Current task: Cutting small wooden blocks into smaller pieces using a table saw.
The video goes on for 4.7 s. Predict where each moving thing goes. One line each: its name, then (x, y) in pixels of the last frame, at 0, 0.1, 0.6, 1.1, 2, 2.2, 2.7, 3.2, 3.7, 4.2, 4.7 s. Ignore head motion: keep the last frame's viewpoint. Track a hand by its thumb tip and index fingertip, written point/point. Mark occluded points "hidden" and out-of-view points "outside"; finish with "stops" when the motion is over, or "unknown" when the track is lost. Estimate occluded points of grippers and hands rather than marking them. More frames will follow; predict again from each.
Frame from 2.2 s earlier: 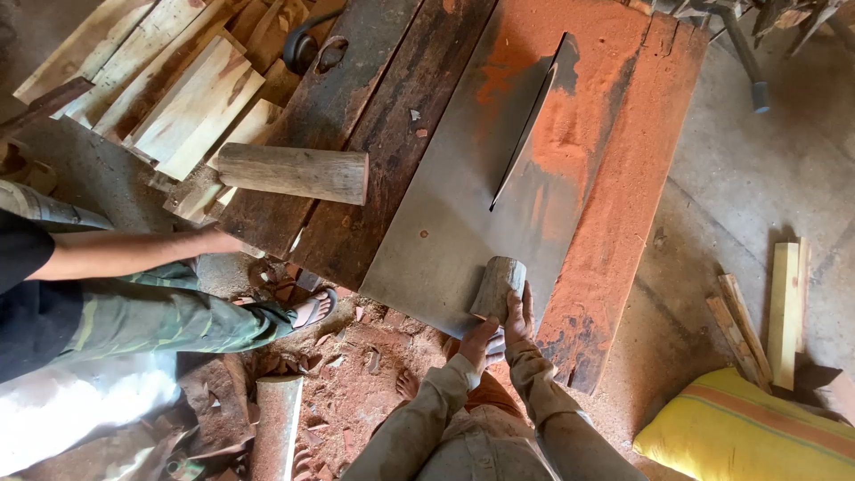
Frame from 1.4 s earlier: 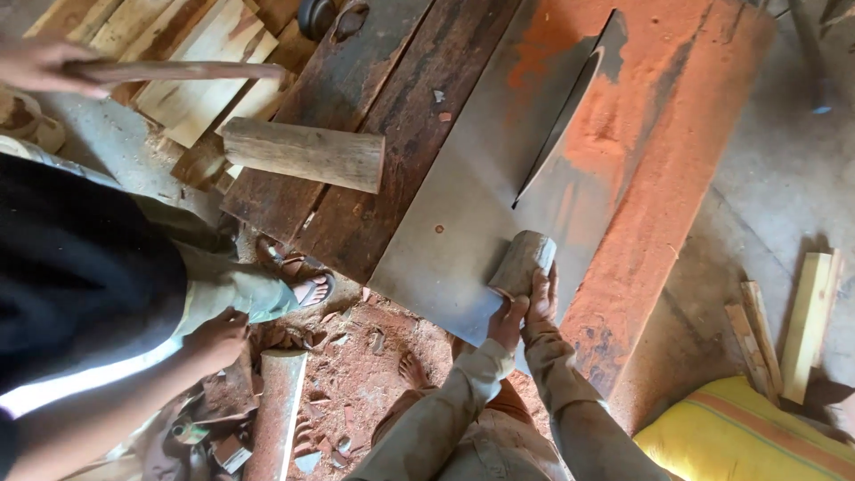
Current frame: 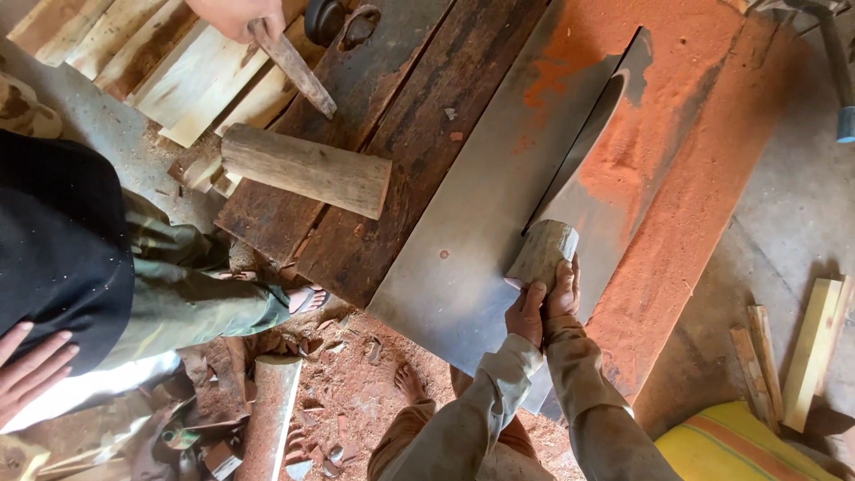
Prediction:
short grey wooden block: (542, 255) (543, 253) (544, 251) (543, 248) (546, 244) (547, 242) (548, 242) (548, 239) (549, 236) stops
left hand: (547, 279)/(535, 281) (549, 278)/(536, 280) (548, 271)/(532, 278) (554, 259)/(535, 268) (560, 256)/(541, 265) (564, 253)/(544, 263) (560, 251)/(542, 262) (555, 258)/(541, 268) (558, 254)/(546, 263) stops
right hand: (565, 257)/(574, 248) (563, 255)/(574, 246) (565, 250)/(576, 243) (566, 247)/(575, 238) (568, 245)/(577, 239) (570, 244)/(577, 238) (571, 244)/(576, 238) (568, 243)/(574, 240) (566, 240)/(574, 238) (569, 237)/(575, 234) (572, 233)/(576, 231)

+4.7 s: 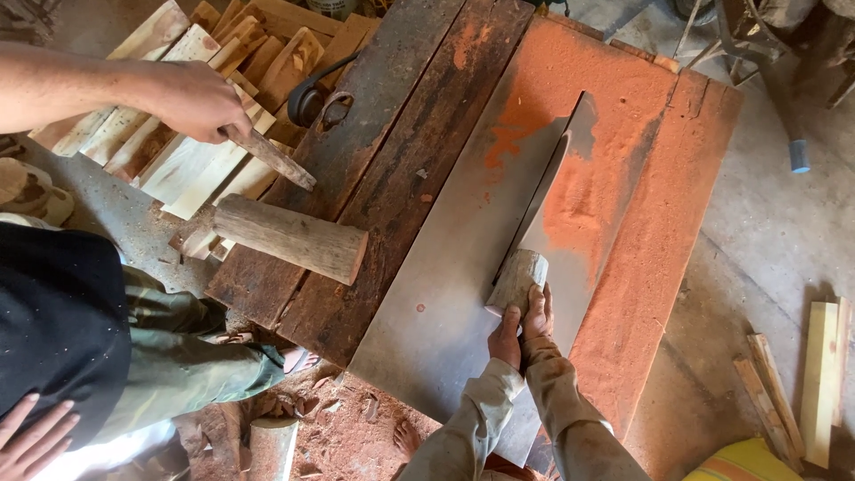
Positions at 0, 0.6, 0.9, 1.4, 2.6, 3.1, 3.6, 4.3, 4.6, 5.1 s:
short grey wooden block: (517, 282) (521, 279) (521, 277) (522, 273) (520, 267) (523, 265) (525, 262) (525, 257) stops
left hand: (523, 301)/(517, 308) (525, 295)/(519, 304) (526, 295)/(519, 303) (525, 289)/(518, 299) (524, 277)/(520, 291) (525, 275)/(519, 289) (528, 271)/(522, 285) (530, 264)/(525, 280) (531, 263)/(525, 278) (529, 269)/(524, 283)
right hand: (536, 283)/(544, 279) (538, 280)/(546, 277) (541, 280)/(548, 278) (543, 274)/(548, 274) (540, 265)/(546, 264) (543, 261)/(548, 258) (542, 254)/(548, 253) (545, 255)/(551, 254) (538, 241)/(545, 240) (544, 254)/(552, 252)

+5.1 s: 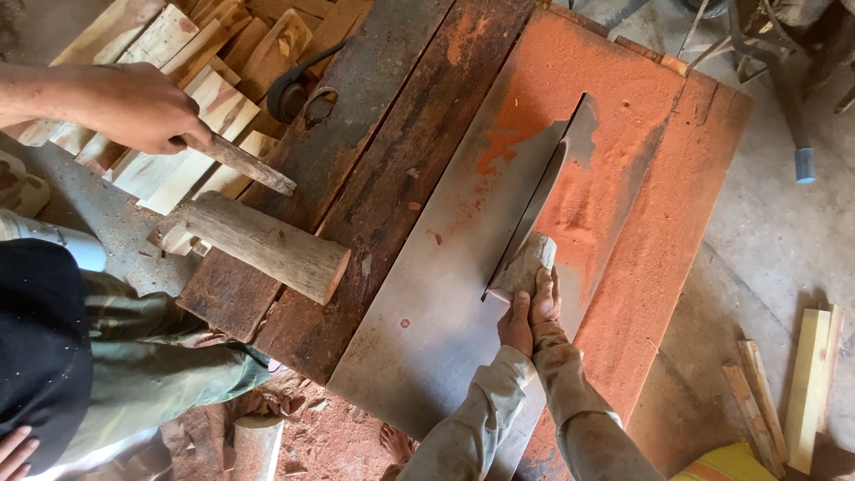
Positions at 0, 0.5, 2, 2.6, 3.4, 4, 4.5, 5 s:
short grey wooden block: (525, 266) (526, 264) (530, 245) (529, 249) (469, 400) (475, 388) (493, 355) (501, 336)
left hand: (527, 285)/(521, 295) (531, 276)/(526, 288) (531, 255)/(526, 270) (525, 259)/(523, 270) (436, 423)/(430, 414) (465, 417)/(454, 400) (477, 376)/(468, 374) (487, 359)/(483, 361)
right hand: (543, 267)/(551, 263) (544, 260)/(551, 254) (543, 235)/(564, 219) (547, 240)/(552, 224) (465, 454)/(509, 377) (468, 432)/(497, 372) (475, 398)/(532, 351) (490, 358)/(537, 333)

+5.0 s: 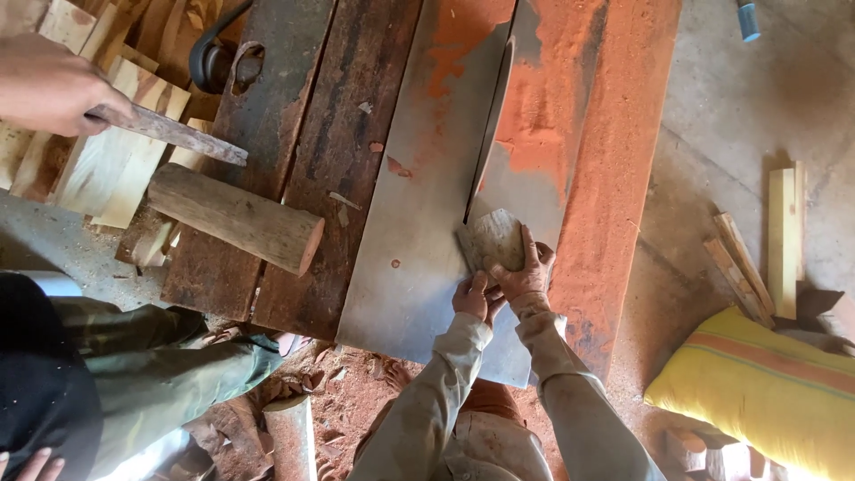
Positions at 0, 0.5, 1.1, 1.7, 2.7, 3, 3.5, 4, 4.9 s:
short grey wooden block: (492, 242) (494, 233) (494, 227) (496, 219) (496, 207) (496, 205) (502, 249) (491, 259) (496, 238)
left hand: (483, 267)/(480, 272) (484, 259)/(481, 263) (484, 255)/(483, 260) (487, 248)/(486, 254) (485, 237)/(487, 248) (486, 232)/(494, 245) (472, 263)/(461, 271) (497, 288)/(481, 279) (505, 261)/(489, 268)
right hand: (485, 263)/(524, 228) (487, 254)/(526, 217) (488, 247)/(527, 211) (488, 237)/(529, 200) (488, 225)/(529, 190) (490, 222)/(529, 188) (489, 279)/(535, 250) (497, 300)/(528, 237) (504, 265)/(529, 202)

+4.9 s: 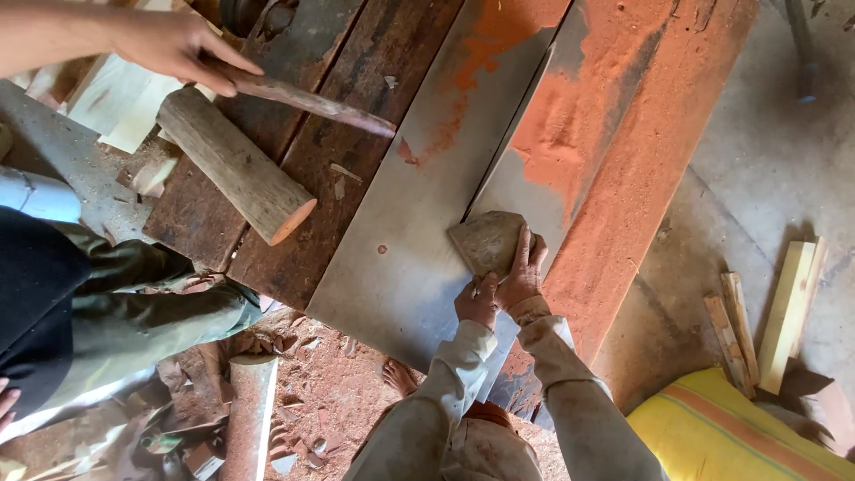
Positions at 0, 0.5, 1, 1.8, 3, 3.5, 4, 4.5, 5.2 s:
short grey wooden block: (488, 243) (488, 233) (488, 230) (488, 223) (508, 197) (491, 344) (480, 346) (475, 299) (478, 256)
left hand: (492, 269)/(476, 272) (494, 261)/(479, 263) (498, 256)/(484, 258) (496, 253)/(479, 257) (509, 219)/(493, 233) (434, 382)/(426, 345) (454, 367)/(442, 344) (461, 319)/(449, 325) (470, 280)/(458, 288)
right hand: (488, 272)/(526, 214) (490, 264)/(527, 209) (492, 259)/(527, 206) (491, 258)/(528, 204) (502, 229)/(549, 179) (490, 388)/(533, 327) (463, 387)/(521, 330) (457, 336)/(515, 291) (465, 292)/(515, 240)

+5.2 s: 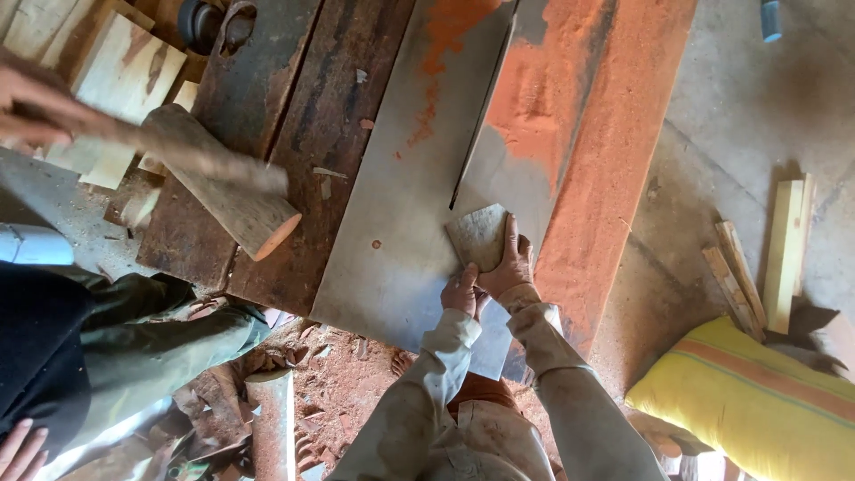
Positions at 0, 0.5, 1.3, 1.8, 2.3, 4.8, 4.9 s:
short grey wooden block: (478, 237) (481, 220) (482, 214) (479, 209) (480, 200) hidden hidden
left hand: (473, 262)/(463, 272) (477, 245)/(471, 254) (478, 238)/(471, 247) (476, 232)/(473, 239) (476, 225)/(472, 233) (349, 349)/(346, 323) (327, 338)/(326, 302)
right hand: (471, 273)/(513, 215) (474, 256)/(516, 196) (474, 249)/(516, 190) (473, 242)/(516, 186) (473, 234)/(519, 178) unknown

